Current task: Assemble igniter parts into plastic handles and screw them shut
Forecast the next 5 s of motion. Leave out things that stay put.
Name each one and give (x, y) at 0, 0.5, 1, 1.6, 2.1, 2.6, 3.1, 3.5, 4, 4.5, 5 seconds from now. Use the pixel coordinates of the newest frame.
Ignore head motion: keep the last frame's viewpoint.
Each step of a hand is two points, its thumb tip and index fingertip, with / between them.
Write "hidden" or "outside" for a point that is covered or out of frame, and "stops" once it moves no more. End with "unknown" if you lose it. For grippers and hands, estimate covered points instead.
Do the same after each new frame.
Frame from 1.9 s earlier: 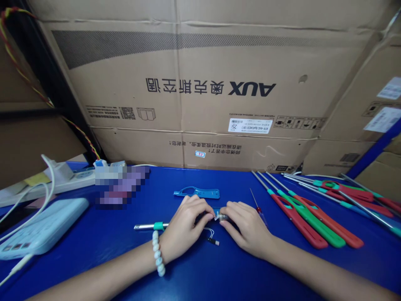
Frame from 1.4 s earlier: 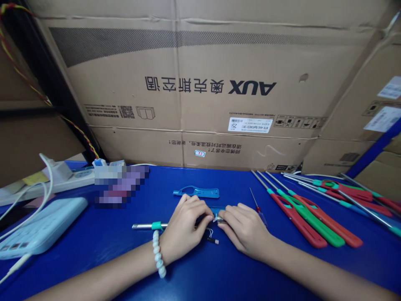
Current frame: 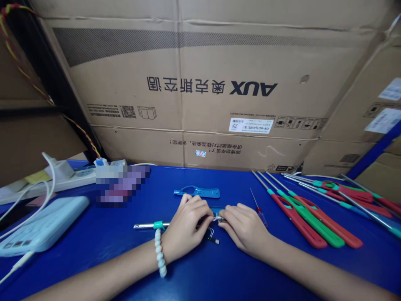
blue plastic handle base half: (216, 212) (216, 212) (216, 212) (216, 212) (207, 218) (209, 218) (210, 218) stops
metal igniter tube with green collar and wires: (158, 225) (157, 225) (157, 225) (185, 224) (184, 227) (187, 219) (187, 215) (188, 217) (188, 217) (165, 213) (166, 212)
small clear gas cartridge: (221, 218) (221, 220) (221, 218) (217, 224) (219, 222) (221, 217) (223, 210) (222, 211) (221, 211) (220, 214) (220, 216)
left hand: (212, 216)/(212, 223) (212, 216)/(212, 224) (212, 215)/(212, 222) (183, 220)/(185, 223) (181, 225)/(186, 230) (183, 218)/(188, 224) (185, 213)/(190, 218) (185, 215)/(190, 220) (185, 215)/(190, 220) (185, 212)/(189, 218) (186, 211)/(190, 216)
right hand: (222, 221)/(220, 219) (222, 223)/(221, 223) (221, 221)/(221, 221) (218, 227)/(214, 224) (220, 228)/(216, 225) (222, 221)/(219, 219) (223, 212)/(217, 206) (225, 211)/(219, 212) (225, 212)/(218, 212) (225, 215)/(218, 215) (224, 216)/(219, 217)

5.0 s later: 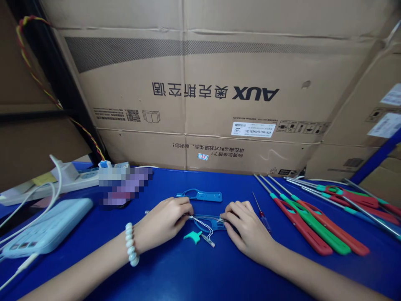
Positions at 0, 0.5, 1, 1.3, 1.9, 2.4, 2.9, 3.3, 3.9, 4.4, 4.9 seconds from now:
blue plastic handle base half: (214, 224) (214, 224) (214, 226) (214, 227) (212, 229) stops
black piezo igniter: (209, 241) (207, 241) (206, 243) (206, 246) (206, 246) (206, 246) (206, 246) (206, 246) (206, 246) (209, 251) (211, 248)
left hand: (188, 214)/(193, 220) (187, 214)/(190, 221) (185, 215)/(189, 222) (184, 217)/(187, 225) (184, 218)/(201, 223) (182, 219)/(203, 223) (179, 221)/(204, 224) (174, 226)/(208, 224) (182, 219)/(201, 224) (183, 223)/(201, 229) (181, 224)/(200, 229)
right hand: (227, 220)/(221, 221) (226, 222)/(221, 224) (225, 222)/(220, 225) (224, 222)/(222, 223) (228, 226)/(212, 223) (226, 225)/(212, 224) (225, 225)/(211, 224) (227, 226)/(212, 224) (226, 227)/(218, 228) (215, 259)/(220, 251) (211, 251)/(216, 252)

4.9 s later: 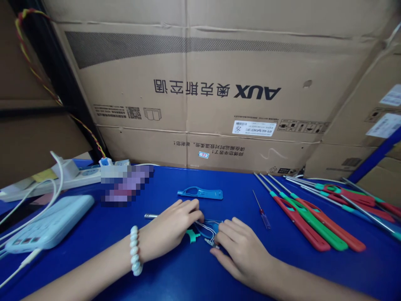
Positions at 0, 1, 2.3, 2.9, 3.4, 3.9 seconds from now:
blue plastic handle base half: (212, 227) (212, 227) (214, 228) (214, 237) stops
metal igniter tube with green collar and wires: (165, 217) (164, 217) (168, 211) (155, 234) stops
black piezo igniter: (212, 244) (218, 226) (217, 225) (216, 231) stops
green plastic trigger: (192, 236) (192, 236) (205, 224) (208, 231) stops
left hand: (183, 220)/(201, 226) (185, 219)/(204, 225) (204, 223)/(206, 225) (207, 228)/(209, 231) (210, 228)/(211, 230) (205, 224)/(213, 229)
right hand: (212, 247)/(217, 248) (224, 225)/(223, 231) stops

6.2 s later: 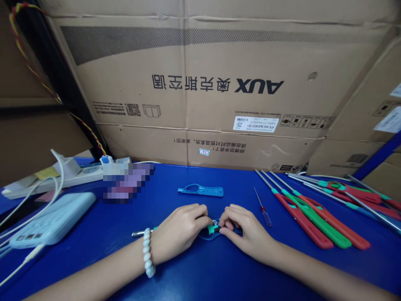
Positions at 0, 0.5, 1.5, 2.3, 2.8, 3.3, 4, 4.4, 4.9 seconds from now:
blue plastic handle cover half: (204, 191) (204, 191) (204, 191) (206, 194) (206, 193) (206, 193) (205, 197) (206, 198) (210, 209)
blue plastic handle base half: (214, 234) (215, 234) (212, 231) (217, 226) stops
metal igniter tube with green collar and wires: (155, 230) (157, 230) (162, 217) (177, 218) (177, 218) (177, 218) (177, 218) (177, 218) hidden
left hand: (207, 223)/(214, 226) (199, 221)/(205, 231) (205, 232)/(204, 227) (197, 209)/(201, 209) (190, 201)/(193, 205) (191, 202)/(195, 201) (186, 200)/(192, 194) (188, 196)/(192, 200) (193, 213)/(193, 216)
right hand: (220, 227)/(223, 231) (221, 230)/(225, 237) (221, 236)/(214, 233) (227, 206)/(224, 204) (232, 202)/(225, 199) (232, 203)/(226, 198) (233, 203)/(227, 193) (232, 201)/(227, 189) (228, 211)/(219, 203)

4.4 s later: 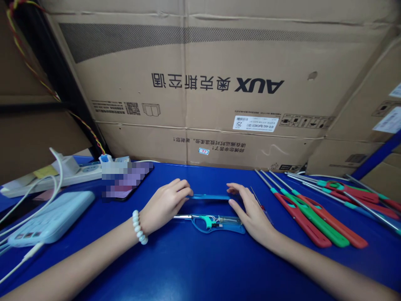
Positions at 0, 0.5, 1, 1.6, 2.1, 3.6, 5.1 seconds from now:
blue plastic handle cover half: (206, 197) (209, 208) (213, 219) (212, 220) (214, 221) (210, 215) (210, 212)
blue plastic handle base half: (216, 225) (216, 225) (214, 227) (213, 228) (213, 229) (210, 210) (210, 208)
metal igniter tube with green collar and wires: (175, 217) hidden hidden hidden hidden (158, 203) (162, 205)
left hand: (188, 195)/(191, 199) (193, 212)/(193, 215) (200, 223)/(203, 220) (199, 224)/(207, 215) (199, 226)/(202, 221) (195, 213)/(192, 215) (200, 213)/(189, 214)
right hand: (232, 200)/(227, 188) (227, 210)/(219, 202) (222, 225)/(218, 214) (221, 226)/(219, 217) (220, 226)/(218, 217) (221, 219)/(220, 213) (224, 216)/(221, 209)

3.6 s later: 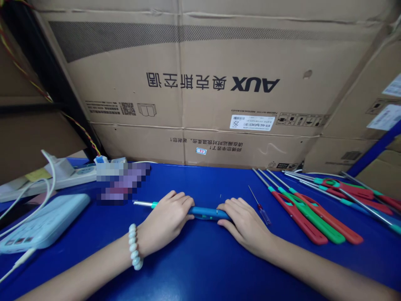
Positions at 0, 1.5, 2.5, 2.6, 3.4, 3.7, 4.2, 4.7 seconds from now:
blue plastic handle cover half: (208, 215) (208, 212) (208, 217) (209, 218) (207, 217) (207, 220) (208, 226) (214, 224)
metal igniter tube with green collar and wires: (154, 205) (158, 206) (155, 213) (156, 213) (149, 208) (146, 213) (131, 227) (133, 230)
left hand: (192, 214)/(190, 216) (197, 213)/(186, 215) (198, 217)/(193, 220) (202, 217)/(201, 216) (196, 222)/(203, 211) (202, 229)/(209, 220) (204, 229)/(206, 227) (211, 231)/(210, 226)
right hand: (219, 219)/(218, 213) (222, 215)/(219, 209) (220, 220)/(216, 213) (217, 221)/(215, 213) (228, 202)/(219, 195) (228, 205)/(221, 204) (225, 207)/(224, 213) (224, 206)/(225, 213)

